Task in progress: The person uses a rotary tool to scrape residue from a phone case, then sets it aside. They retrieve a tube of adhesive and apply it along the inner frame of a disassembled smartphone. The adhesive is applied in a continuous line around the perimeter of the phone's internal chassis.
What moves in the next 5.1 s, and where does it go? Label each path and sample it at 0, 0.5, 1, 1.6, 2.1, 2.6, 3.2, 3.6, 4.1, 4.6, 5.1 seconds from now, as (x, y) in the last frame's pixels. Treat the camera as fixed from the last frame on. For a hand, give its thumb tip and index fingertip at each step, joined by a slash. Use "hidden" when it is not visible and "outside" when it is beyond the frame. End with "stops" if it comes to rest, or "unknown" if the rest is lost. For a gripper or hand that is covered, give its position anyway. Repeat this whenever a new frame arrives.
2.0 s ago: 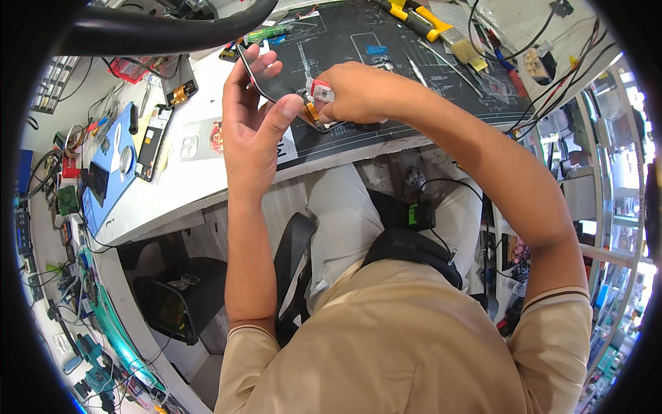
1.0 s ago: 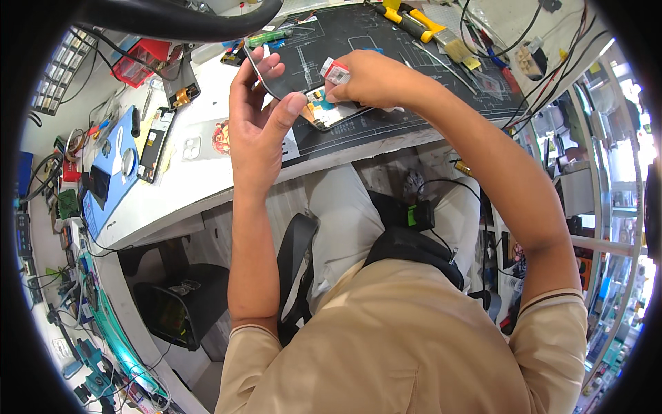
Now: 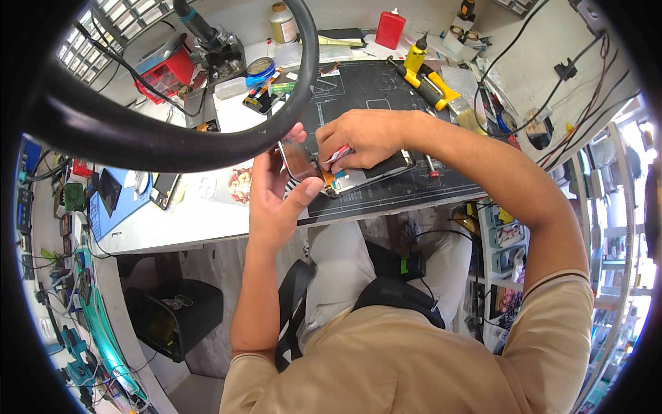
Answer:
phone display panel with silver back: (299, 162) (302, 161) (300, 160) (299, 161) (300, 161) (300, 160) (296, 159) (297, 158) (301, 157) (311, 158) (315, 155)
white and red adhesive tube: (339, 155) (330, 153) (323, 153) (336, 152) (336, 156) (334, 156) (324, 158) (334, 167) (356, 161) (359, 166) (362, 166)
left hand: (321, 180)/(288, 125) (321, 180)/(288, 123) (322, 176)/(286, 121) (319, 175)/(289, 124) (320, 176)/(291, 125) (321, 174)/(290, 126) (318, 169)/(280, 123) (318, 168)/(280, 123) (321, 167)/(285, 124) (336, 166)/(297, 122) (337, 163)/(295, 117)
right hand: (342, 171)/(332, 167) (338, 170)/(330, 165) (339, 173)/(334, 163) (343, 169)/(330, 165) (342, 170)/(332, 166) (342, 174)/(329, 166) (340, 173)/(333, 163) (342, 176)/(334, 163) (362, 176)/(348, 165) stops

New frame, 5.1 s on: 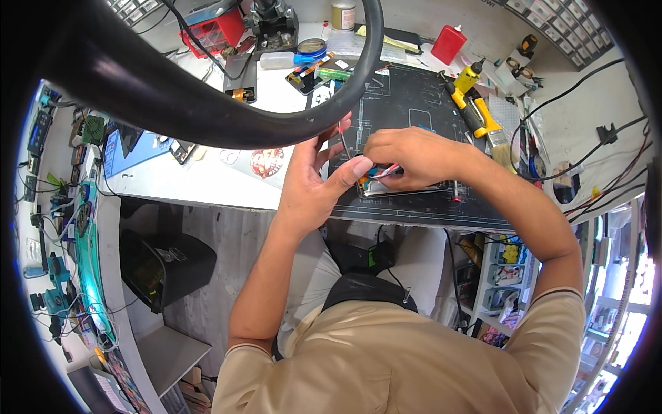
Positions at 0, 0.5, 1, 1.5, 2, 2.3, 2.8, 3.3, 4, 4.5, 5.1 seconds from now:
phone display panel with silver back: (348, 149) (353, 153) (359, 151) (363, 150) (359, 148) (356, 148) (358, 147) (354, 148) (347, 153) (324, 158) (321, 162)
white and red adhesive tube: (389, 171) (392, 176) (396, 179) (397, 173) (393, 178) (392, 176) (385, 171) (399, 173) (437, 124) (400, 253) (485, 153)
left hand: (368, 163)/(337, 106) (372, 164)/(340, 107) (376, 166)/(343, 109) (379, 165)/(344, 106) (377, 164)/(342, 104) (375, 164)/(341, 105) (375, 161)/(348, 112) (372, 162)/(340, 107) (365, 166)/(334, 108) (333, 181)/(307, 113) (325, 187)/(297, 115)
right hand: (387, 182)/(375, 170) (394, 183)/(382, 171) (399, 183)/(388, 172) (399, 182)/(382, 171) (396, 186)/(381, 175) (393, 186)/(378, 174) (386, 187)/(372, 168) (396, 185)/(385, 172) (426, 137)/(426, 125) (393, 258)/(394, 247) (506, 123)/(486, 110)

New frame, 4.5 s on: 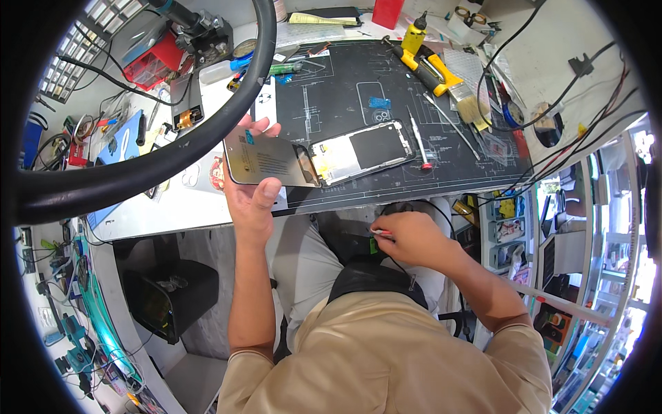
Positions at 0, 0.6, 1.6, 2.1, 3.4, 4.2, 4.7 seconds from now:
phone display panel with silver back: (269, 160) (268, 165) (264, 172) (259, 172) stops
white and red adhesive tube: (384, 234) (444, 110) (341, 108) (336, 110) (335, 116) stops
left hand: (278, 182)/(246, 119) (270, 191)/(239, 123) (273, 195)/(238, 126) (270, 197)/(234, 126) stops
right hand: (376, 241)/(377, 229) (461, 73)/(435, 63) (347, 58)/(339, 93) (331, 66)/(343, 102) (338, 63)/(342, 103) (329, 68)/(337, 104) (328, 69)/(336, 105)

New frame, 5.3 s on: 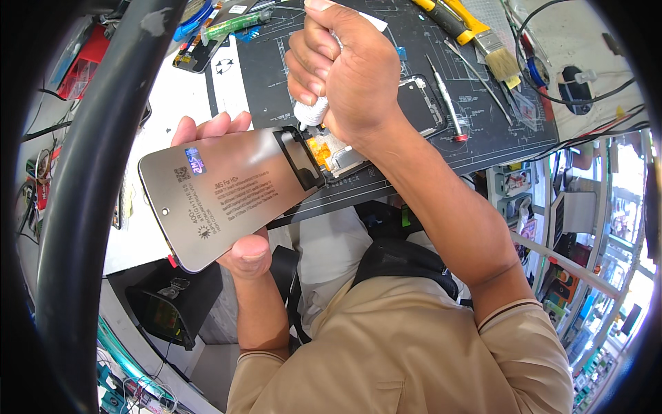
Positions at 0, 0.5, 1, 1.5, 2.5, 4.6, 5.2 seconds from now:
white and red adhesive tube: (327, 72) (323, 68) (327, 68) (328, 64) (334, 66) (352, 81) (365, 75)
right hand: outside/(335, 49) outside/(329, 44) outside/(338, 47) outside/(336, 42) outside/(344, 36) outside/(368, 27) outside/(395, 23)

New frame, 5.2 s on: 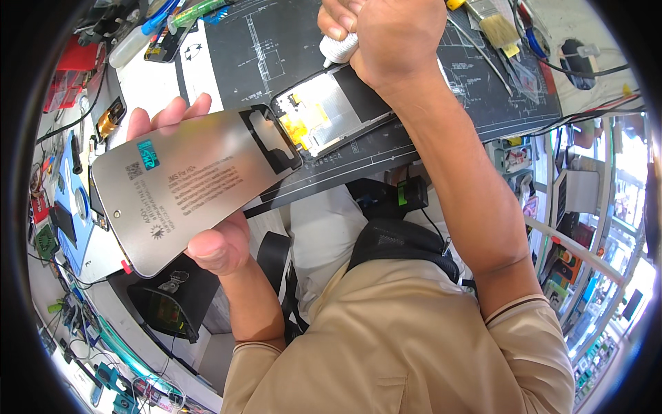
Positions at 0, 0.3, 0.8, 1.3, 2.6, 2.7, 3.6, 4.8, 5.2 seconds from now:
white and red adhesive tube: (341, 43) (331, 48) (308, 57) (330, 50) (342, 42) (338, 42) (368, 34) (402, 26) (410, 25)

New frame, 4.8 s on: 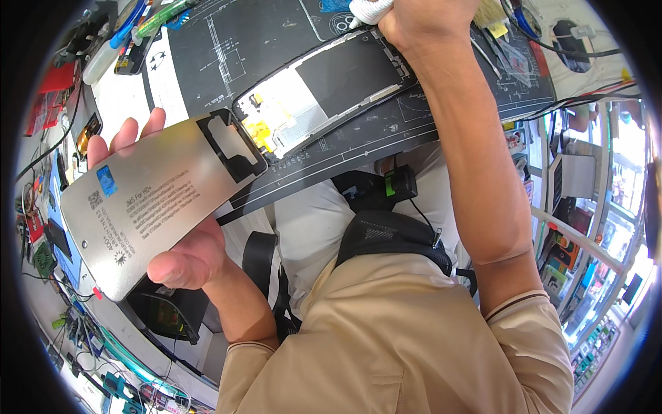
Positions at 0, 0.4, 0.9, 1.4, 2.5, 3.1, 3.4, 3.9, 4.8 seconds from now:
white and red adhesive tube: (371, 9) (381, 7) (397, 7) (409, 8) (415, 13) (407, 8) (405, 7) (399, 7) (372, 10)

